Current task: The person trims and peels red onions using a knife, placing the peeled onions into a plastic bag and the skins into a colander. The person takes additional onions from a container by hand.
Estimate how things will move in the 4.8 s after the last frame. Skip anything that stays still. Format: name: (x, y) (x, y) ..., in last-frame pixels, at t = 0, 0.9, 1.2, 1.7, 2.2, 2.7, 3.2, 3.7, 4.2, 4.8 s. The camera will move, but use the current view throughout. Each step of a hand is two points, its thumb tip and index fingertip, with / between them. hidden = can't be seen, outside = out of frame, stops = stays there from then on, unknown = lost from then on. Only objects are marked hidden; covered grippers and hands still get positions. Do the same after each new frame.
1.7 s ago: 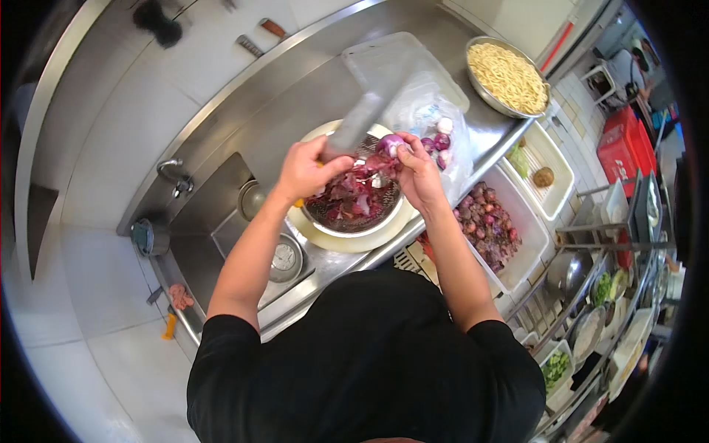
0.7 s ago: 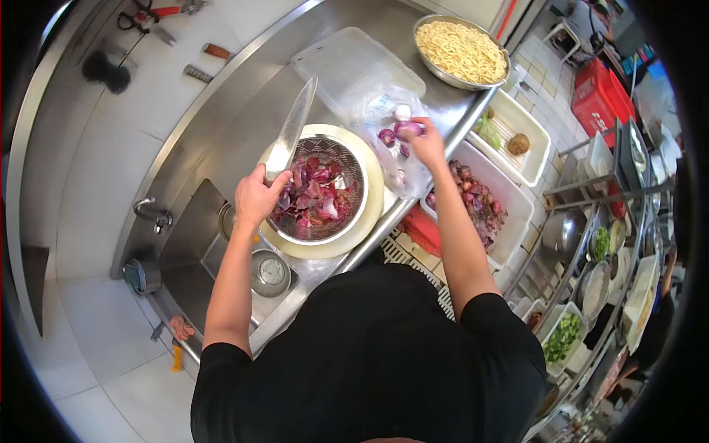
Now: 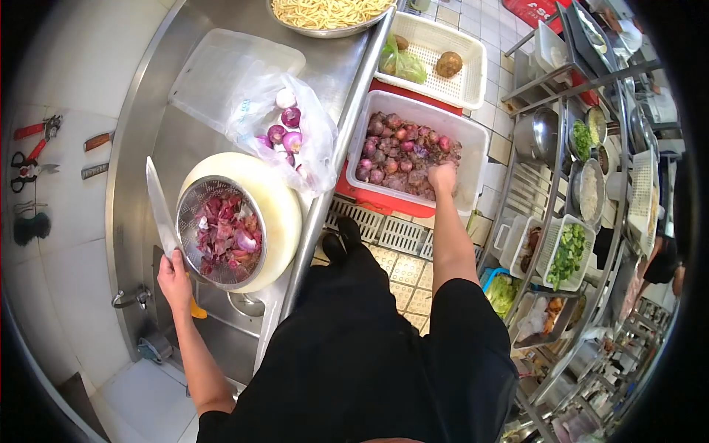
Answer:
large knife with yellow handle: (164, 221) (191, 213) (201, 206) (176, 232) (177, 194) (169, 202) (150, 215) (166, 229) (161, 217) (152, 218)
red onion: hidden (427, 161) (264, 209) (214, 248) (210, 216) (203, 223) (189, 233) (209, 202) (200, 234) (195, 233)
left hand: (174, 250)/(181, 260) (200, 249)/(196, 260) (223, 256)/(209, 235) (220, 281)/(189, 265) (217, 235)/(196, 241) (200, 241)/(195, 247) (173, 238)/(182, 239) (201, 268)/(193, 261) (202, 259)/(180, 242) (197, 263)/(171, 253)
right hand: (434, 168)/(445, 164) (429, 146)/(423, 144) (265, 216)/(260, 195) (204, 226)/(190, 234) (206, 200)/(209, 206) (196, 210)/(193, 222) (185, 229)/(182, 216) (196, 185)/(196, 187) (189, 207)/(185, 232) (184, 214)/(179, 233)

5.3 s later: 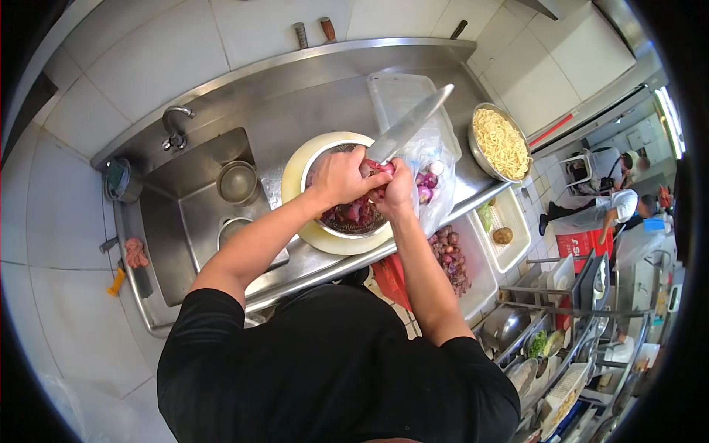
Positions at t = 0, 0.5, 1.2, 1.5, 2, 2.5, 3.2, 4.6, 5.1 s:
large knife with yellow handle: (397, 135) (378, 140) (370, 139) (369, 126) (369, 123) (384, 138) (397, 137) (380, 132) (396, 143)
red onion: (382, 173) (372, 171) (388, 161) (391, 163) (387, 159) (396, 161) (385, 173) (396, 170) (388, 175)
left hand: (390, 180)/(357, 167) (379, 174)/(368, 178) (374, 185)/(349, 171) (371, 174)/(339, 153) (367, 164)/(348, 152) (373, 174)/(352, 164) (373, 181)/(355, 150) (371, 186)/(341, 161) (376, 176)/(354, 154)
right hand: (393, 157)/(376, 162) (386, 157)/(375, 162) (393, 155)/(391, 149) (399, 162)/(395, 147) (399, 158)/(390, 157) (403, 156)/(399, 151) (394, 163)/(382, 155) (409, 164)/(393, 154) (397, 165)/(393, 156)

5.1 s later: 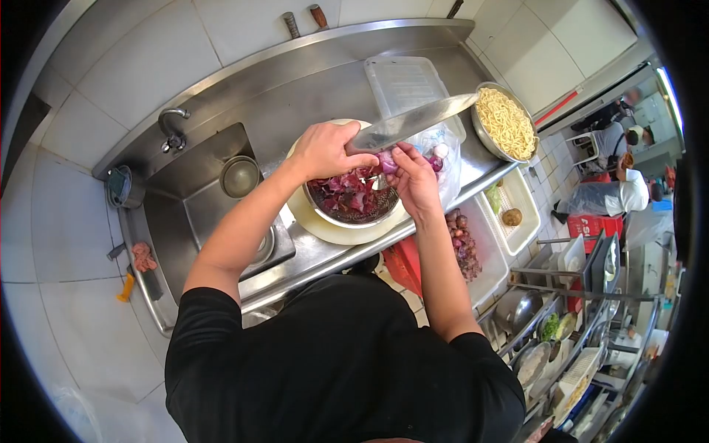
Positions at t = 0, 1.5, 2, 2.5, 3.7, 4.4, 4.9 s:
large knife with yellow handle: (394, 128) (392, 118) (370, 114) (404, 125) (355, 116) (358, 122) (338, 127)
red onion: (389, 162) (392, 164) (396, 163) (393, 166) (425, 170) (425, 158) (429, 172)
left hand: (375, 164)/(351, 143) (387, 164)/(363, 151) (371, 160)/(350, 143) (384, 167)/(369, 153) (353, 147)/(334, 149) (352, 144)/(337, 151) (336, 152)/(322, 159)
right hand: (398, 151)/(393, 142) (405, 160)/(385, 152) (408, 159)/(391, 155) (404, 157)/(390, 159) (422, 178)/(438, 161) (434, 159)/(445, 154) (456, 246)/(462, 244)

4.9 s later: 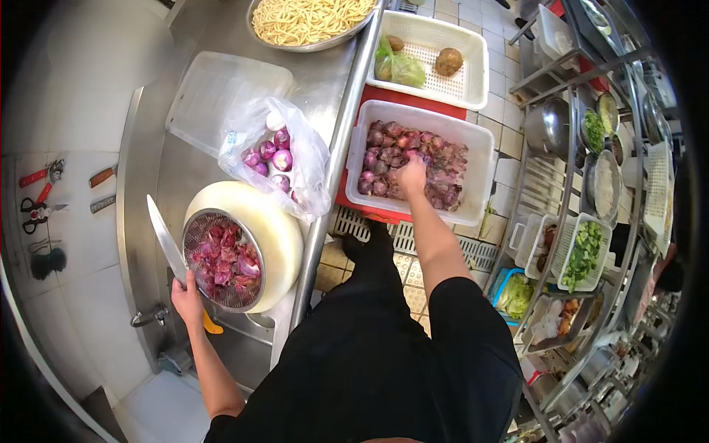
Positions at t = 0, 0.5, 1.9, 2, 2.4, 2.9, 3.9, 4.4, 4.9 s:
large knife with yellow handle: (172, 253) (162, 252) (165, 269) (155, 270) (146, 259) (155, 251) (160, 256) (173, 238) (174, 252)
dark red onion: hidden (412, 152) (207, 265) (199, 269) (187, 265) (191, 262) (199, 236) (214, 257) (214, 262)
left hand: (188, 270)/(192, 280) (179, 271)/(185, 282) (205, 309)/(178, 293) (195, 308)/(171, 293) (185, 295)/(177, 286) (183, 286)/(183, 278) (180, 282)/(191, 277) (190, 267)/(186, 267) (205, 283)/(195, 271)
right hand: (403, 169)/(410, 158) (406, 157)/(414, 146) (192, 252)/(185, 254) (186, 257)/(177, 258) (181, 252)/(178, 262) (180, 245)/(182, 257) (192, 249)/(194, 225) (204, 246)/(202, 244) (205, 249)/(205, 259)

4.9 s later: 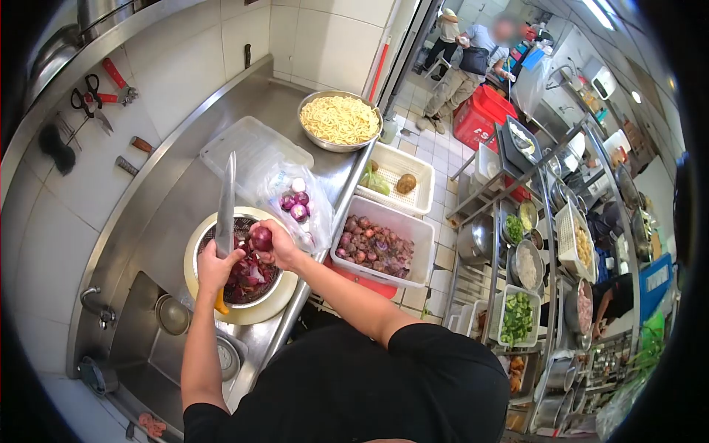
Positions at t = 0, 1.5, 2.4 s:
large knife with yellow handle: (225, 219) (310, 217) (265, 208)
dark red onion: (261, 237) (319, 251) (275, 239)
left hand: (244, 252)/(227, 248) (315, 252)/(310, 248) (273, 239)/(272, 245)
right hand: (261, 223)/(254, 233) (321, 240)/(315, 247) (274, 229)/(270, 244)

